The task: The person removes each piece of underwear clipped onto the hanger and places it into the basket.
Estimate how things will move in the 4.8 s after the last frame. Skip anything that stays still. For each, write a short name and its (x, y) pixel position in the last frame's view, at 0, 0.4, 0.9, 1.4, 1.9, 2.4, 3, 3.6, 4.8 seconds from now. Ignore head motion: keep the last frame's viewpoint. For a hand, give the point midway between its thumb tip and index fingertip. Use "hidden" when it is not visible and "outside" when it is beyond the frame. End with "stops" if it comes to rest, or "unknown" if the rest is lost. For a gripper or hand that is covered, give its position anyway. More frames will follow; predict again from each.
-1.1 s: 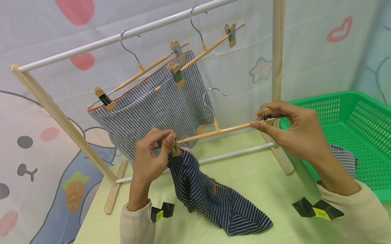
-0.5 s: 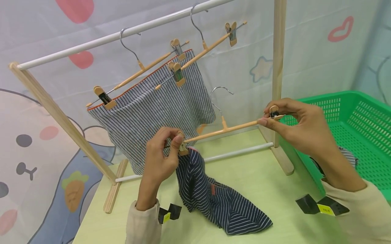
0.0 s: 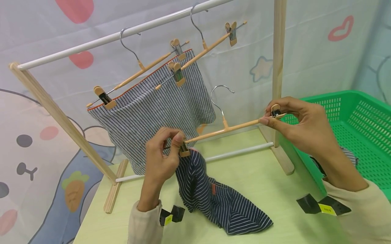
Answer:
wooden clip hanger: (227, 129) (227, 129) (224, 128) (222, 131) (220, 134) (220, 134) (197, 124) (174, 119) (161, 85)
navy striped underwear: (217, 198) (218, 209) stops
left hand: (190, 135) (190, 136) (188, 133) (196, 142) (197, 145) (198, 145) (179, 137) (163, 133) (151, 102)
right hand: (263, 118) (264, 117) (262, 117) (261, 120) (257, 119) (257, 115) (262, 109) (259, 113) (258, 112)

